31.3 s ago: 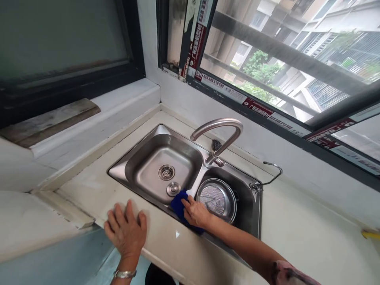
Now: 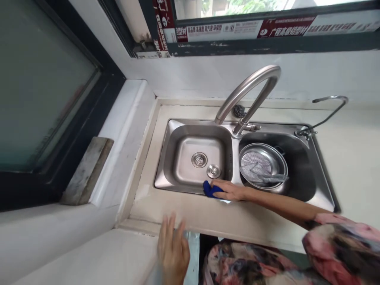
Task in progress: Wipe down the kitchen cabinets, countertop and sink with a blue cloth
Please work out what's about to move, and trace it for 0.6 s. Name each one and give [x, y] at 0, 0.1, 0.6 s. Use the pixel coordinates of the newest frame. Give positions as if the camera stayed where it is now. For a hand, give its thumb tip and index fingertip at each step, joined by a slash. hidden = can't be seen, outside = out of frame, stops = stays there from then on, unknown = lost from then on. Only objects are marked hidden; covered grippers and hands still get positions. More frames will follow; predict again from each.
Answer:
blue cloth: [210, 189] [201, 188] [179, 185]
right hand: [214, 194]/[211, 191] [202, 193]/[200, 190] [180, 186]/[177, 184]

